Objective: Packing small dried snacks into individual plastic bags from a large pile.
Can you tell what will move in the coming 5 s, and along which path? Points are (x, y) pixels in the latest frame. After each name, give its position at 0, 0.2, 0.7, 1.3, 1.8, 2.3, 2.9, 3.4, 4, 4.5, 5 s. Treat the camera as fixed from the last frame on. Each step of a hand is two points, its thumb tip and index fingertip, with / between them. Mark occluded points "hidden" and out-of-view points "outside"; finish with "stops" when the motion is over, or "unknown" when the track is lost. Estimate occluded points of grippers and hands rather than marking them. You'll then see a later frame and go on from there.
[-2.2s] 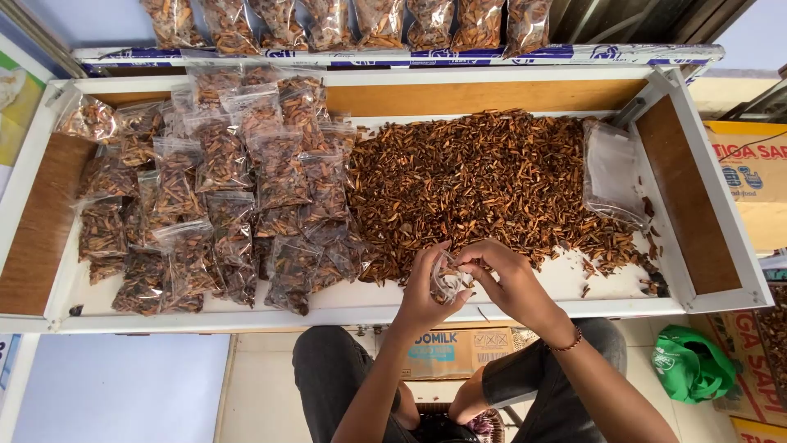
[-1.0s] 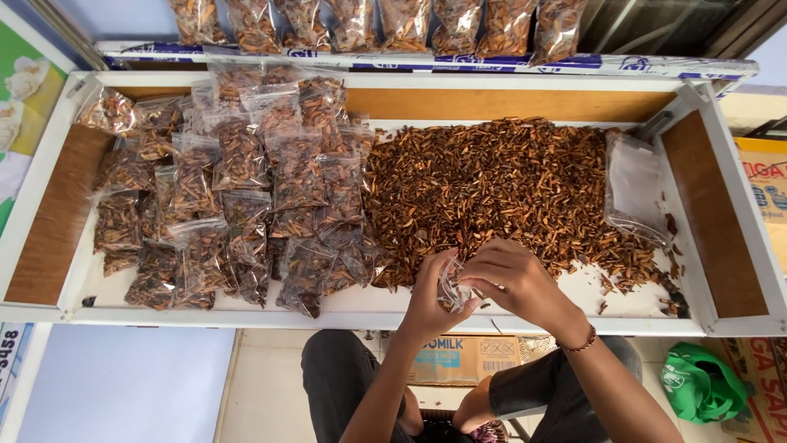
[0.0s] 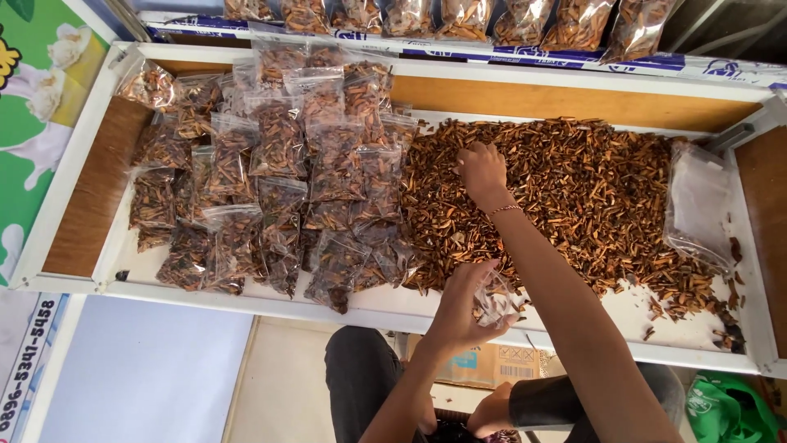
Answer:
small clear zip bag: (496, 302) (495, 301) (495, 301) (504, 308) (508, 312) (508, 309) (507, 309) (493, 301) (489, 289) stops
pinch of brown dried snacks: hidden (464, 166) (529, 204) (528, 293) (517, 295) hidden hidden hidden hidden hidden hidden
left hand: (515, 322)/(497, 260) (513, 318)/(497, 259) (522, 319)/(501, 261) (531, 329)/(510, 270) (532, 332)/(512, 269) (532, 327)/(511, 270) (531, 329)/(512, 271) (518, 319)/(498, 264) (512, 301)/(488, 254) (518, 309)/(486, 254) (518, 315)/(483, 255)
right hand: (462, 169)/(462, 160) (466, 166)/(466, 158) (530, 205)/(529, 201) (540, 298)/(527, 281) (534, 310)/(523, 295) (535, 307)/(521, 290) (530, 315)/(511, 305) (568, 271)/(562, 255) (590, 153)/(602, 136) (576, 153)/(580, 144) (590, 160)/(592, 158)

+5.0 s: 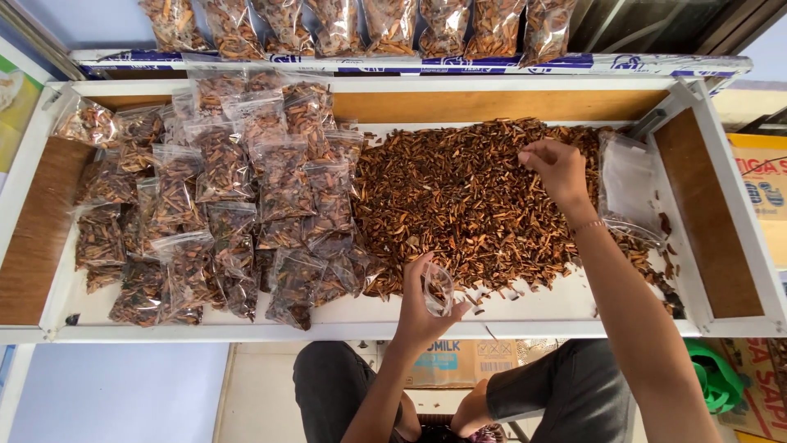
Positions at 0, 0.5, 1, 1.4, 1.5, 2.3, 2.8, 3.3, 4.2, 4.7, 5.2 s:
small clear zip bag: (438, 289) (454, 301) (458, 303) (457, 305) (456, 304) (449, 300) stops
pinch of brown dried snacks: hidden hidden hidden hidden hidden hidden (467, 179) (483, 180) (455, 286) (455, 290) hidden
left hand: (468, 306)/(431, 254) (485, 322)/(450, 263) (486, 322)/(452, 264) (485, 323)/(451, 264) (485, 323)/(451, 264) (478, 317)/(445, 260) stops
right hand: (522, 155)/(525, 153) (476, 285)/(465, 271) (466, 299)/(456, 285) (464, 299)/(453, 287) (464, 303)/(453, 294) (464, 180)/(482, 186) (466, 187)/(474, 185) (487, 187)/(488, 186) (462, 288)/(450, 279) (466, 295)/(454, 285) (545, 190)/(547, 186)

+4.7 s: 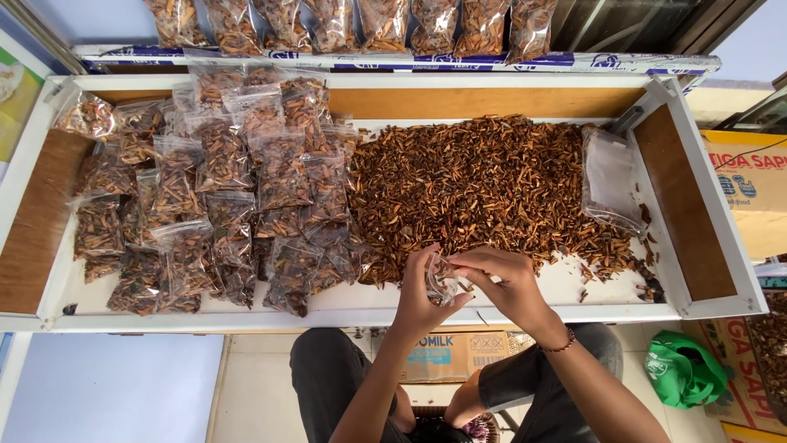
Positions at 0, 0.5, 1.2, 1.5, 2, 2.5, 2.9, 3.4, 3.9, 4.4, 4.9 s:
small clear zip bag: (445, 281) (441, 281) (446, 281) (446, 281) (463, 269) (510, 268) (516, 268) (518, 270) (504, 264) (485, 256) (477, 263)
pinch of brown dried snacks: hidden hidden hidden (520, 167) (532, 178) (530, 243) (532, 246) hidden hidden hidden hidden
left hand: (471, 297)/(438, 245) (469, 296)/(437, 244) (474, 297)/(442, 246) (473, 296)/(441, 246) (496, 288)/(460, 235) (545, 287)/(504, 226) (555, 289)/(511, 227) (558, 291)/(515, 229) (539, 282)/(501, 225) (513, 269)/(479, 223) (503, 275)/(472, 229)
right hand: (458, 271)/(447, 261) (533, 180)/(534, 175) (517, 176)/(521, 170) (518, 180)/(523, 165) (534, 186)/(535, 176) (536, 246)/(530, 232) (538, 252)/(536, 238) (543, 251)/(544, 229) (551, 180)/(548, 169) (503, 185)/(506, 171) (506, 181)/(506, 176)

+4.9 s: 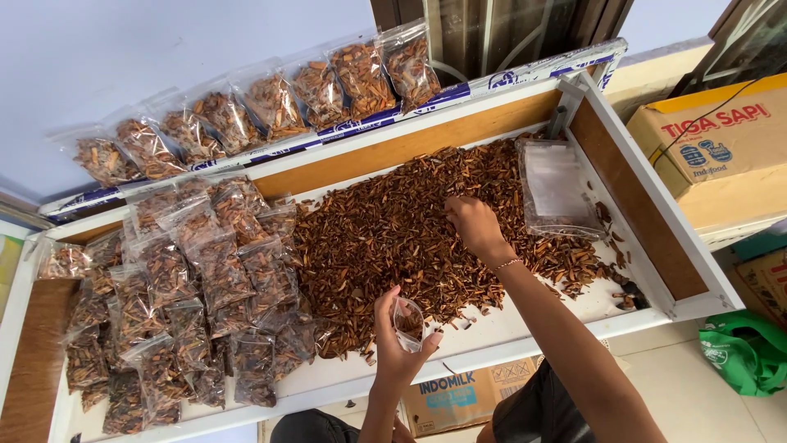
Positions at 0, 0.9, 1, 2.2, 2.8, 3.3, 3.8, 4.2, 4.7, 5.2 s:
small clear zip bag: (408, 324) (402, 343) (400, 347) (399, 352) (385, 333) (367, 303) (365, 308) (369, 311) (382, 316) (387, 320)
pinch of brown dried snacks: hidden (444, 264) (430, 287) (382, 353) hidden hidden hidden hidden hidden hidden
pinch of brown dried snacks: hidden hidden hidden hidden hidden hidden hidden (435, 182) (409, 253) (375, 306)
left hand: (436, 331)/(399, 288) (432, 359)/(395, 305) (431, 362)/(394, 307) (430, 363)/(391, 311) (417, 347)/(375, 293) (396, 311)/(358, 268) (392, 315)/(355, 274) (398, 321)/(360, 275) (410, 329)/(373, 280) (416, 334)/(377, 285)
right hand: (450, 216)/(449, 210) (447, 275)/(445, 265) (436, 300)/(430, 284) (390, 359)/(380, 343) (428, 254)/(410, 247) (463, 181)/(462, 174) (450, 178)/(450, 164) (441, 182)/(441, 178) (412, 253)/(409, 248) (390, 306)/(379, 302)

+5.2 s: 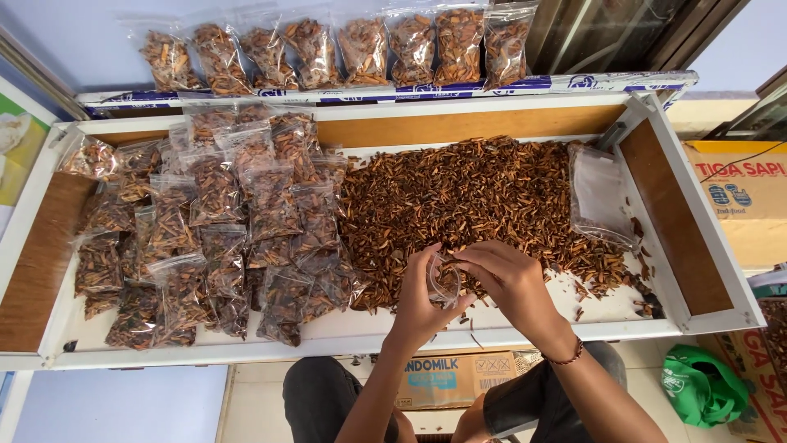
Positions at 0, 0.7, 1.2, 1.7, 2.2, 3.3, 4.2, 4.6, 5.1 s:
small clear zip bag: (444, 279) (449, 285) (464, 295) (464, 304) (433, 290) (442, 292) (458, 297) (448, 298) (447, 297)
left hand: (473, 296)/(438, 245) (480, 302)/(444, 245) (501, 316)/(459, 250) (500, 323)/(457, 259) (468, 306)/(424, 250) (474, 308)/(435, 255) (492, 312)/(452, 254) (481, 316)/(441, 260) (481, 314)/(441, 259)
right hand: (465, 262)/(455, 257) (473, 276)/(453, 272) (496, 289)/(479, 286) (494, 308)/(477, 304) (489, 202)/(488, 192) (486, 231)/(485, 224) (475, 296)/(464, 275) (503, 241)/(495, 230) (491, 283)/(490, 274)

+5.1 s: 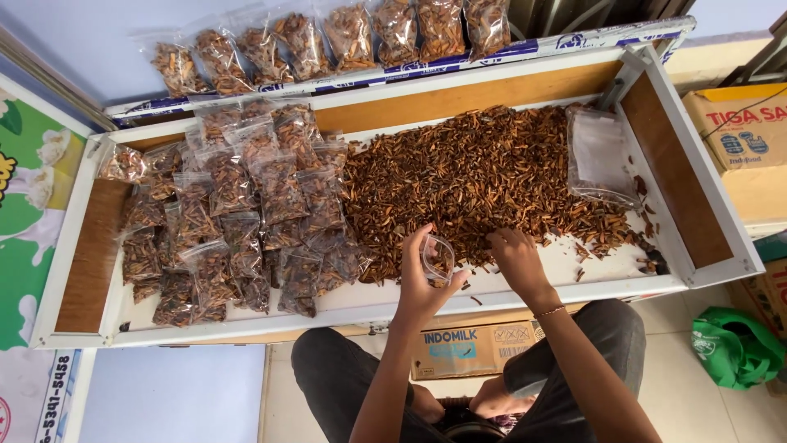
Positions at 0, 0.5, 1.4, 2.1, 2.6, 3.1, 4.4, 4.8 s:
small clear zip bag: (437, 260) (434, 258) (451, 260) (442, 261) (437, 261) (440, 262) (454, 262) (454, 263)
pinch of brown dried snacks: hidden hidden hidden hidden hidden (494, 243) (459, 245) (455, 251)
left hand: (467, 273)/(429, 226) (464, 271)/(427, 226) (480, 270)/(444, 223) (472, 276)/(434, 227) (468, 275)/(428, 228) (472, 276)/(432, 228) (482, 275)/(443, 227) (484, 276)/(445, 227)
right hand: (492, 250)/(490, 240) (488, 228)/(492, 218) (465, 253)/(450, 237) (498, 224)/(488, 213) (494, 259)/(484, 245) (488, 245)/(491, 234) (472, 246)/(456, 237) (481, 255)/(462, 256)

